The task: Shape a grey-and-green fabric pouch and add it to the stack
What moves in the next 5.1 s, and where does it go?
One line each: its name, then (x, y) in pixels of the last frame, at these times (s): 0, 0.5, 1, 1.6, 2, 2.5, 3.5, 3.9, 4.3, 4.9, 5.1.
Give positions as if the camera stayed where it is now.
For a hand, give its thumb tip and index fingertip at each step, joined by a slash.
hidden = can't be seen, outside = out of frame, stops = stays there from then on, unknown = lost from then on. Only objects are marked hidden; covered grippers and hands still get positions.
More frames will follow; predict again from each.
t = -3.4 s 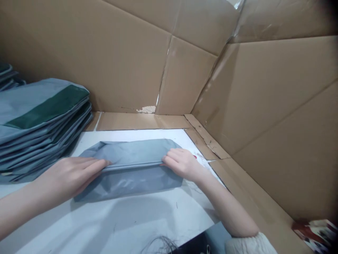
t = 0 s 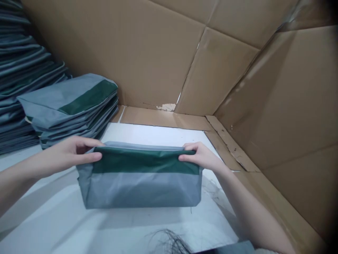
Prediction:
grey-and-green fabric pouch: (142, 176) (134, 163) (148, 157) (146, 161) (146, 160) (151, 164) (147, 169) (147, 165) (138, 172) (133, 180) (139, 181)
left hand: (106, 157)/(110, 156) (103, 137)/(104, 127) (107, 143)/(115, 139) (108, 154)/(113, 150) (110, 163)/(113, 148) (109, 159)/(115, 159) (102, 153)/(103, 152) (103, 159)/(107, 157) (95, 154)/(100, 151) (91, 171)/(106, 167) (86, 174)/(100, 169)
right hand: (178, 158)/(190, 162) (187, 152)/(183, 149) (204, 146)/(201, 144) (193, 154)/(188, 152) (185, 160)/(178, 156) (188, 160)/(178, 156) (183, 166)/(180, 163) (135, 168)/(131, 157) (131, 170)/(131, 171) (176, 161)/(164, 157) (182, 163)/(169, 158)

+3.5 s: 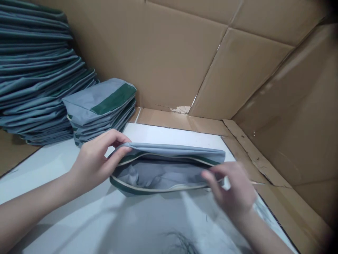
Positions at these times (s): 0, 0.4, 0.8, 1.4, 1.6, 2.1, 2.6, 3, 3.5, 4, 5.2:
grey-and-green fabric pouch: (166, 168) (169, 164) (159, 170) (153, 178) (158, 179) (167, 172) (155, 184) (166, 174) (163, 161) (174, 173) (159, 169)
left hand: (128, 149)/(128, 148) (130, 154)/(134, 153) (123, 150)/(127, 147) (117, 165)/(130, 162) (113, 167)/(126, 163) (142, 172)/(145, 163) (121, 165)/(129, 159) (133, 152)/(134, 145) (139, 165)/(142, 155) (142, 166)/(143, 151) unknown
right hand: (202, 169)/(200, 166) (159, 165)/(152, 155) (154, 167)/(151, 169) (194, 163)/(182, 159) (200, 166)/(187, 159) (178, 164)/(171, 155) (200, 167)/(195, 165) (210, 151)/(207, 149) (151, 165)/(148, 156) (156, 158)/(142, 151) (194, 153)/(193, 156)

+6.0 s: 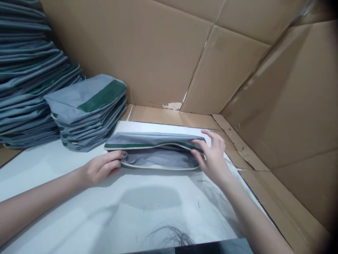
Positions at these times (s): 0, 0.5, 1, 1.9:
grey-and-green fabric pouch: (157, 151) (156, 158) (159, 160) (154, 156)
left hand: (117, 166)/(120, 166) (125, 176)/(130, 170) (122, 176)/(127, 171) (130, 177)/(125, 177)
right hand: (195, 151)/(191, 147) (180, 170)/(182, 170) (181, 171)/(181, 169) (182, 158)/(184, 159)

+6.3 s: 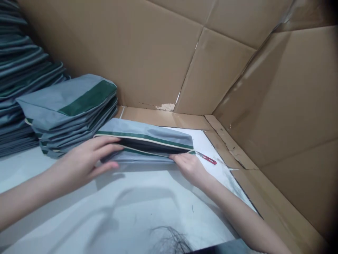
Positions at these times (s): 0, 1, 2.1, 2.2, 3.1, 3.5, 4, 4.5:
grey-and-green fabric pouch: (146, 143) (145, 159) (155, 151) (155, 149) (153, 145) (156, 142) (157, 165) (150, 144)
left hand: (119, 164)/(124, 149) (113, 178)/(119, 177) (120, 168)/(129, 150) (113, 163)/(114, 138) (115, 154)/(117, 149) (128, 137)/(132, 136) (110, 144)/(121, 135) (123, 158)/(137, 146)
right hand: (178, 159)/(170, 159) (170, 175)/(184, 177) (159, 156)/(162, 160) (163, 152)/(167, 157) (105, 135)/(118, 140) (108, 113)/(120, 123) (152, 107)/(160, 117) (168, 122)/(171, 138)

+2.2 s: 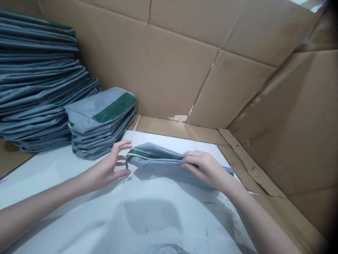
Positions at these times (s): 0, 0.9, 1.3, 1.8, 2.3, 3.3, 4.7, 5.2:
grey-and-green fabric pouch: (172, 159) (170, 155) (174, 153) (174, 177) (169, 155) (151, 153) (152, 167) (154, 170)
left hand: (133, 168)/(135, 145) (138, 161)/(137, 156) (150, 146)/(152, 145) (135, 151)/(142, 143) (143, 165)/(157, 155) (121, 163)/(133, 156) unknown
right hand: (180, 164)/(183, 169) (129, 142)/(138, 147) (134, 123)/(141, 132) (171, 119)/(178, 129) (189, 135)/(189, 151) (173, 163)/(172, 151) (204, 159)/(204, 160) (207, 166)/(205, 158)

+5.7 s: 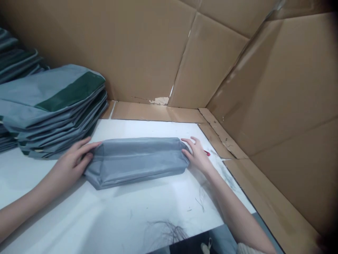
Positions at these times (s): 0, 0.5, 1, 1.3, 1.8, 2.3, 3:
grey-and-green fabric pouch: (138, 162) (138, 162) (146, 165) (143, 161) (135, 163) (136, 176) (134, 174)
left hand: (97, 154)/(102, 141) (126, 178)/(130, 144) (121, 163)/(124, 145) (124, 146)/(116, 133) (111, 187)/(122, 181) (129, 180)/(131, 159) (130, 149)/(125, 142)
right hand: (182, 148)/(181, 139) (148, 177)/(148, 141) (162, 165)/(167, 145) (162, 154)/(170, 143) (160, 178)/(156, 166) (146, 176)/(149, 151) (144, 146)/(150, 141)

